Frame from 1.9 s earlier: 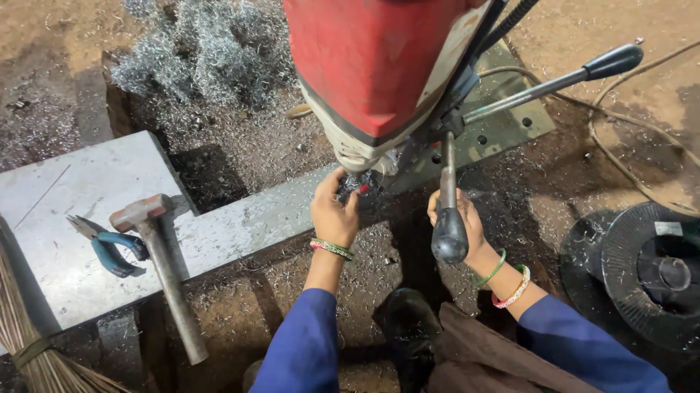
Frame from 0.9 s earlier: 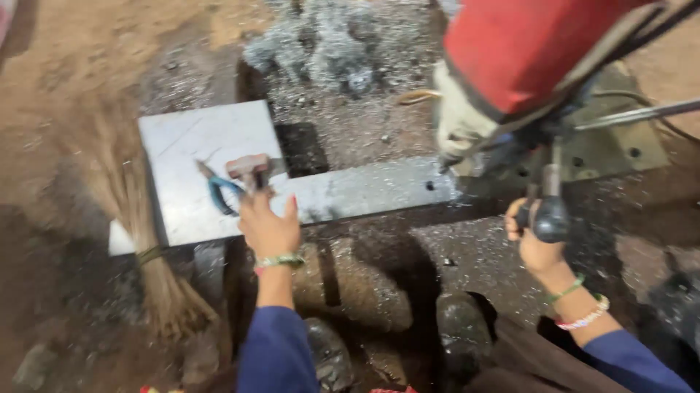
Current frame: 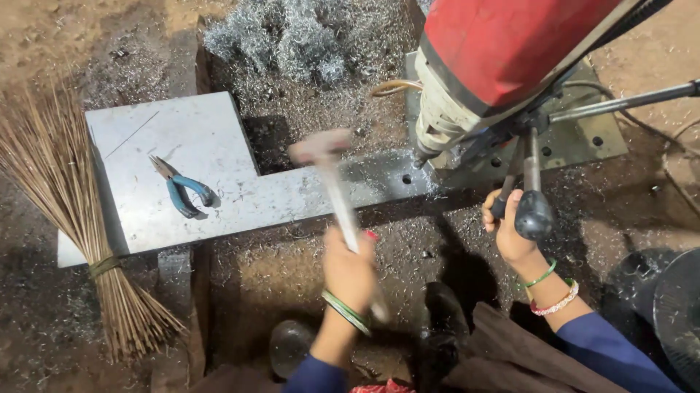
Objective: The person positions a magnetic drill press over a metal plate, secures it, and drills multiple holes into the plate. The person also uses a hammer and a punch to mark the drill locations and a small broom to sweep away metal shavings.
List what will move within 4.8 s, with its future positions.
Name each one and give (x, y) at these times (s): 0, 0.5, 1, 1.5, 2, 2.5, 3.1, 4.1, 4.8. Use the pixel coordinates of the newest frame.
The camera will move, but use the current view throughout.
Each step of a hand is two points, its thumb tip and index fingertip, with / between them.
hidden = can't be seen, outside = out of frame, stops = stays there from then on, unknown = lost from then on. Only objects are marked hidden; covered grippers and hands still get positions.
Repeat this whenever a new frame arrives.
metal-handled hammer: (339, 202) (329, 208) (331, 207) (327, 204) (317, 208) (300, 209) (299, 209) (310, 201) (297, 204)
left hand: (368, 240)/(356, 242) (367, 254)/(353, 251) (365, 256)/(351, 251) (366, 250)/(350, 243) (359, 249)/(345, 241) (349, 244)/(335, 240) (352, 244)/(337, 238) (360, 245)/(341, 235) (355, 245)/(335, 236)

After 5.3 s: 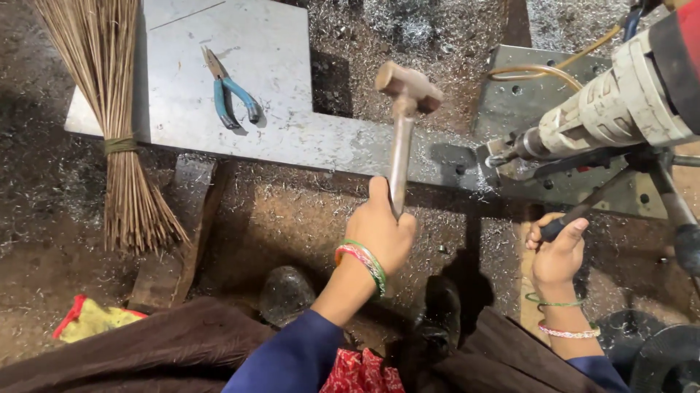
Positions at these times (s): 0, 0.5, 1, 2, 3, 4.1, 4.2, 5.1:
metal-handled hammer: (400, 153) (400, 148) (424, 163) (429, 264) (481, 214) (475, 250) (494, 248) (533, 259)
left hand: (408, 217)/(389, 199) (403, 213)/(383, 193) (415, 226)/(395, 206) (300, 137)/(302, 135) (318, 143)/(315, 135) (340, 150)/(331, 140) (364, 157)/(355, 146) (460, 220)/(459, 191)
right hand: (590, 222)/(544, 223) (588, 219)/(542, 224) (580, 218)/(539, 221) (448, 268)/(449, 248) (468, 246)/(489, 244) (460, 282)/(477, 277) (473, 277)/(487, 284) (510, 301)/(515, 298)

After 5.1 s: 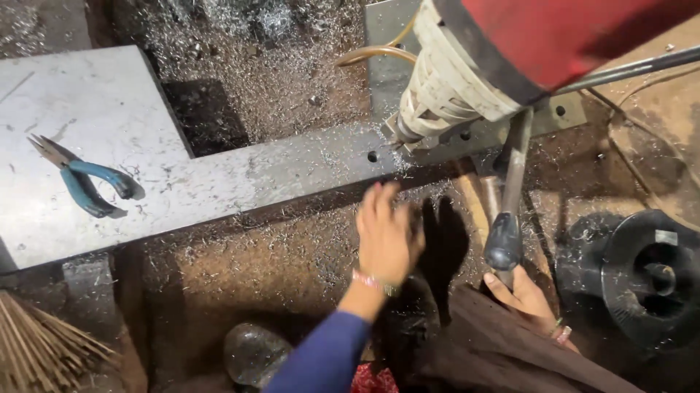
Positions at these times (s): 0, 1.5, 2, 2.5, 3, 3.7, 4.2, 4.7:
red and blue magnetic drill press: (520, 60) (520, 60) (520, 60) (489, 48) (654, 48) (658, 86) (650, 57) (630, 65)
metal-handled hammer: (498, 218) (543, 250) stops
small straw broom: (33, 344) (33, 344) (33, 344) (33, 344) (33, 344) outside (325, 212) (332, 223)
left hand: (413, 224)/(401, 196) (343, 253)/(322, 236) (307, 237)/(271, 220) (344, 247)/(317, 226) (301, 247)/(272, 225) (62, 311)/outside (327, 307)/(288, 265) (285, 332)/(286, 307)
right hand: (490, 276)/(494, 267) (519, 139)/(518, 109) (519, 132)/(512, 121) (544, 39)/(543, 27) (685, 30)/outside (639, 30)/(671, 8) (679, 41)/outside (660, 47)/(693, 21)

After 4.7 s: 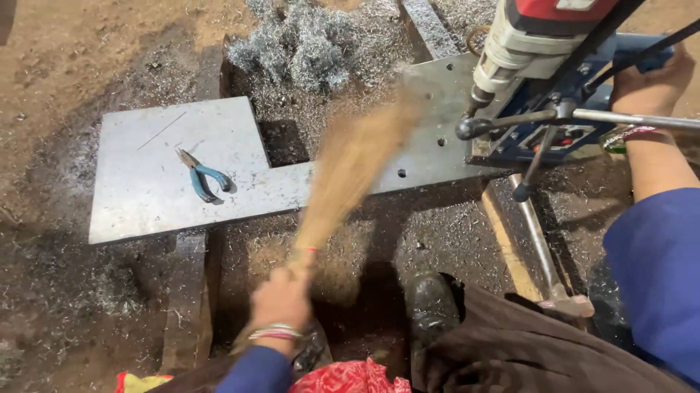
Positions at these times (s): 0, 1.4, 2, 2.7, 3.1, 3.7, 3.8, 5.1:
red and blue magnetic drill press: (552, 71) hidden hidden hidden (537, 53) outside outside (284, 90)
small straw broom: (334, 196) (248, 183) (127, 187) (48, 258) (31, 274) stops
blue-handled pliers: (200, 174) (215, 160) (98, 182) (89, 163) stops
left hand: (296, 286)/(300, 269) (242, 278)/(242, 247) (166, 256)/(138, 227) (98, 285)/(71, 291) (270, 166)/(254, 140) (440, 130)/(432, 98) (413, 134)/(406, 119) (273, 195)/(255, 174)

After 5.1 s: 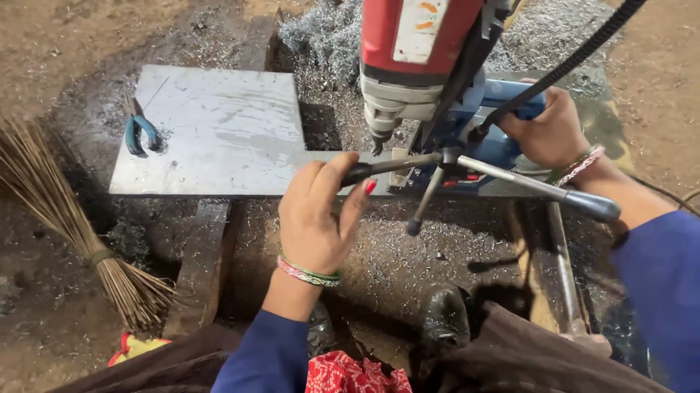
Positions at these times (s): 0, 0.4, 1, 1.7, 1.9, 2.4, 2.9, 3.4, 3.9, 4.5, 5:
red and blue magnetic drill press: (437, 82) (442, 89) (435, 91) (432, 107) (437, 99) (432, 109) (435, 110) (442, 117) (442, 118) (411, 116) (415, 115)
left hand: (361, 182)/(349, 159) (508, 250)/(494, 229) (401, 158)/(346, 171) (335, 220)/(333, 209) (353, 197)/(335, 173) (358, 203)/(345, 189) (407, 234)/(407, 219) (410, 239)/(409, 224) (411, 244)/(410, 228) (492, 227)/(482, 208) (495, 211)/(497, 195)
right hand: (498, 120)/(498, 116) (497, 130)/(494, 117) (498, 134)/(498, 125) (499, 135)/(510, 131) (499, 140)/(509, 132) (503, 131)/(511, 126) (502, 127)/(514, 127) (503, 117)/(507, 122) (504, 124)/(509, 128) (499, 117)/(506, 106) (494, 131)/(503, 119)

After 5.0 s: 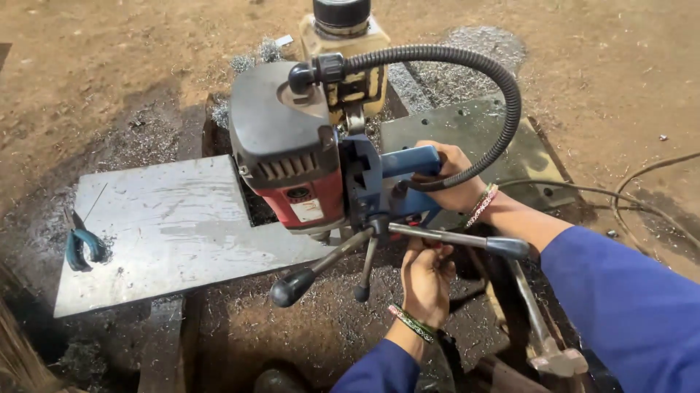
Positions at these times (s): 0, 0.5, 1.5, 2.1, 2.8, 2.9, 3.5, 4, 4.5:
red and blue magnetic drill press: (334, 180) (334, 188) (337, 188) (336, 192) (340, 182) (342, 182) (335, 170) (354, 174) (355, 174)
left hand: (436, 250)/(434, 233) (432, 264)/(430, 253) (428, 360)/(421, 324) (330, 296)/(300, 260) (485, 280)/(490, 255) (509, 264)/(513, 234) (305, 268)/(286, 240) (335, 226)/(321, 237) (331, 229)/(318, 244)
right hand: (409, 179)/(414, 167) (409, 179)/(417, 169) (411, 180)/(412, 169) (412, 180)/(416, 172) (413, 189)/(413, 179) (412, 189)/(414, 180) (446, 168)/(441, 148) (471, 243)/(487, 225) (481, 229)/(491, 222)

